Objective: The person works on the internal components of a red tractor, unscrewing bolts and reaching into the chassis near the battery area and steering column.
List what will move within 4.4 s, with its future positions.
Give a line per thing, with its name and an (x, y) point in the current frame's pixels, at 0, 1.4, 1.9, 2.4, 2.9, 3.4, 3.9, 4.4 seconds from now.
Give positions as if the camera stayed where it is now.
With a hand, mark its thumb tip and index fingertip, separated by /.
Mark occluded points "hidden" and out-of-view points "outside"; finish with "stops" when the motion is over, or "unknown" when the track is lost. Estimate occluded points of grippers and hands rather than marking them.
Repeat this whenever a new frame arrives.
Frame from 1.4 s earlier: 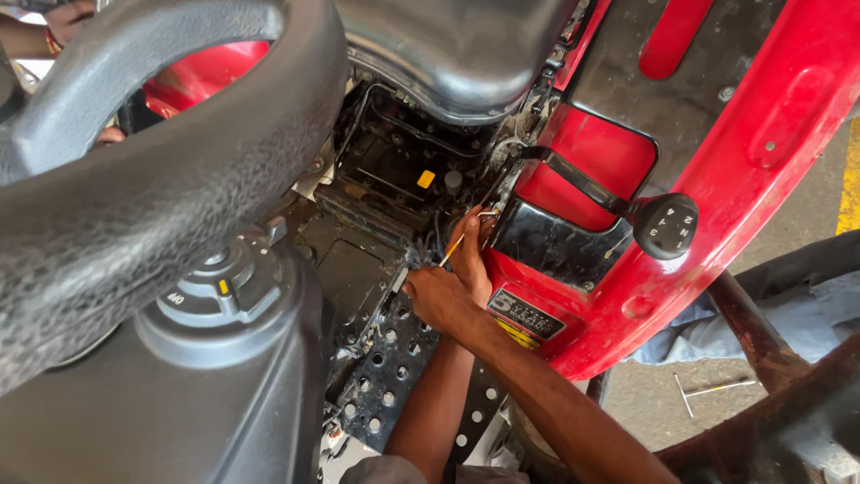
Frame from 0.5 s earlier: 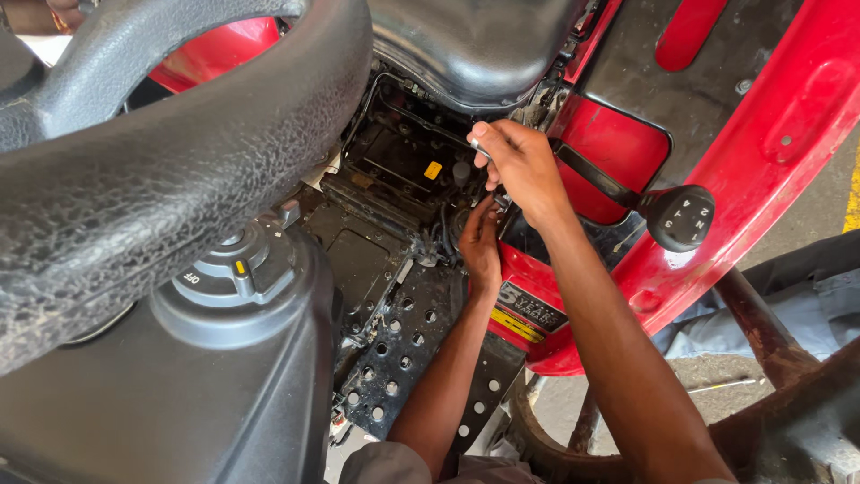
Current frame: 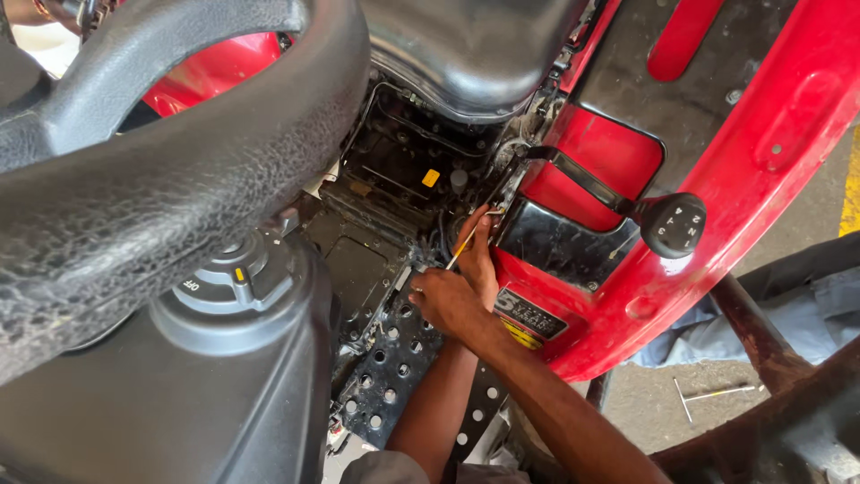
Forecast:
silver ring spanner with yellow band: (460, 251) (447, 249) (471, 195) (461, 227) (509, 166) (471, 225) (473, 205) (485, 189)
right hand: (414, 299)/(421, 294) (401, 297)/(410, 293) (444, 183)/(448, 190) (424, 235)/(425, 233) (503, 125)/(495, 135) (434, 240)/(448, 245) (452, 191)/(458, 196) (466, 172)/(473, 178)

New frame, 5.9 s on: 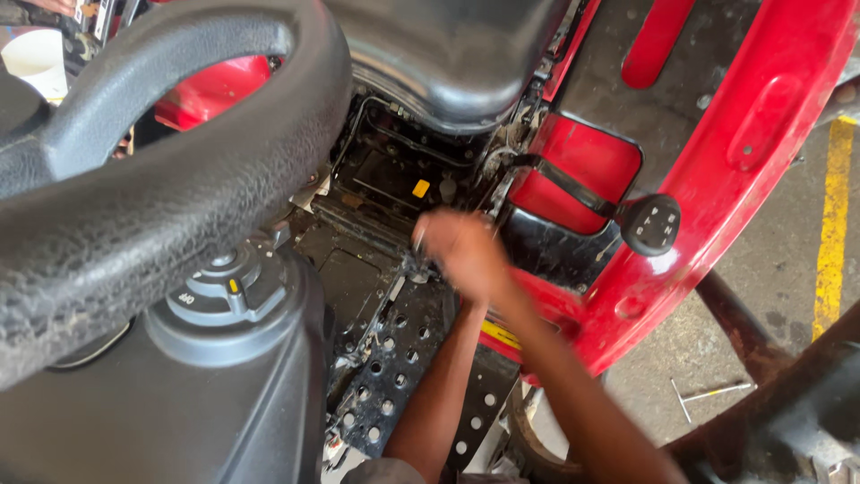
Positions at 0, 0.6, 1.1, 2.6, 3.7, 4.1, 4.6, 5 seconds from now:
silver ring spanner with yellow band: (441, 234) (441, 234) (440, 264) (452, 244) (437, 256) (452, 204) (443, 243) (495, 173)
left hand: (473, 228)/(475, 214) (456, 241)/(466, 230) (468, 230)/(477, 220) (474, 226)/(481, 219) (472, 233)/(475, 221) (484, 226)/(488, 217) (477, 227)/(484, 221) (485, 222)/(491, 222)
right hand: (426, 227)/(426, 230) (428, 226)/(425, 238) (396, 312)/(406, 307) (433, 282)/(431, 279) (417, 290)/(417, 290) (446, 213)/(442, 216) (433, 257)/(425, 252) (504, 135)/(490, 147)

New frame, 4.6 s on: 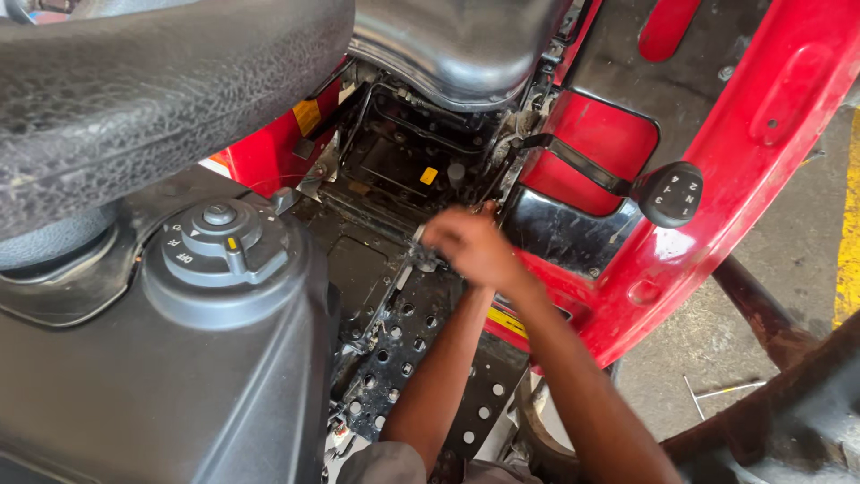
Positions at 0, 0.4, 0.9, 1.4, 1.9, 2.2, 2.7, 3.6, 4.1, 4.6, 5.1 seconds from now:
silver ring spanner with yellow band: (446, 226) (499, 153) (452, 230) (462, 185) (456, 218) (453, 223) (458, 193) (492, 170) (483, 161) (457, 194) (444, 209)
right hand: (436, 239)/(428, 235) (508, 114)/(494, 128) (428, 257)/(421, 252) (466, 197)/(444, 177) (435, 229)/(423, 219) (426, 253)/(417, 236) (456, 193)/(442, 184) (491, 141)/(479, 137) (479, 180)/(488, 119) (459, 216)/(471, 157) (443, 219)/(440, 183)

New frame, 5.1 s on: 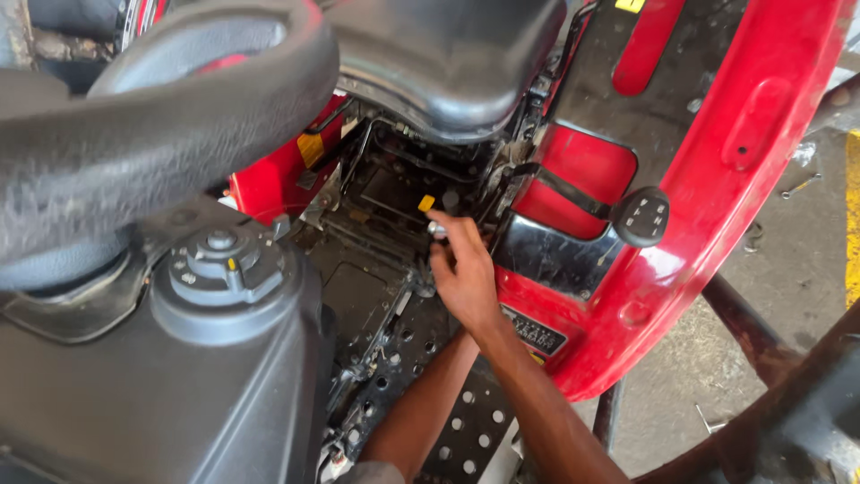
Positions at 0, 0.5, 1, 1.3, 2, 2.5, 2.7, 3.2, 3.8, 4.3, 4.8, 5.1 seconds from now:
silver ring spanner with yellow band: (441, 231) (472, 267) (520, 254) (553, 320) outside outside outside (399, 372) (330, 257) (326, 253) (323, 300) (323, 300)
left hand: (489, 244)/(490, 233) (447, 144)/(448, 135) (468, 133)/(465, 130) (420, 207)/(421, 197) (478, 335)/(486, 320) outside outside (407, 358)/(399, 338) (339, 270)/(330, 251) (336, 277)/(318, 245) (430, 306)/(417, 274) (523, 362)/(521, 318)
right hand: (440, 241)/(436, 206) (456, 276)/(459, 238) (505, 270)/(512, 240) (548, 328)/(554, 298) outside outside outside outside outside/(488, 460) (491, 483)/(470, 466) outside outside

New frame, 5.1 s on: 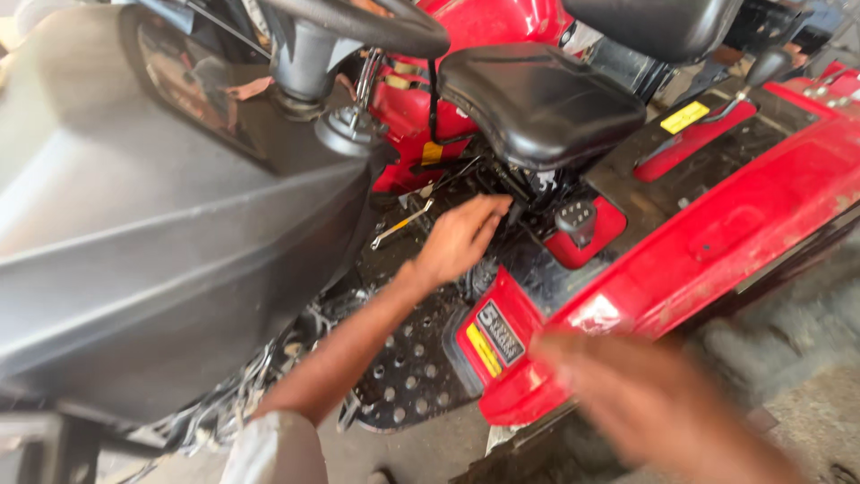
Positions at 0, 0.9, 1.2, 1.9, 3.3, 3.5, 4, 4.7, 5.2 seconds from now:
left hand: (498, 219)/(507, 201) (427, 181)/(433, 176) (446, 195)/(449, 190) (487, 230)/(510, 219) (481, 230)/(491, 223) (477, 231)/(487, 225) (474, 234)/(481, 227) (469, 237)/(476, 230) (465, 240)/(476, 232)
right hand: (577, 380)/(550, 348) (529, 193)/(525, 188) (521, 216)/(521, 212) (521, 214)/(523, 211) (524, 220)/(522, 213) stops

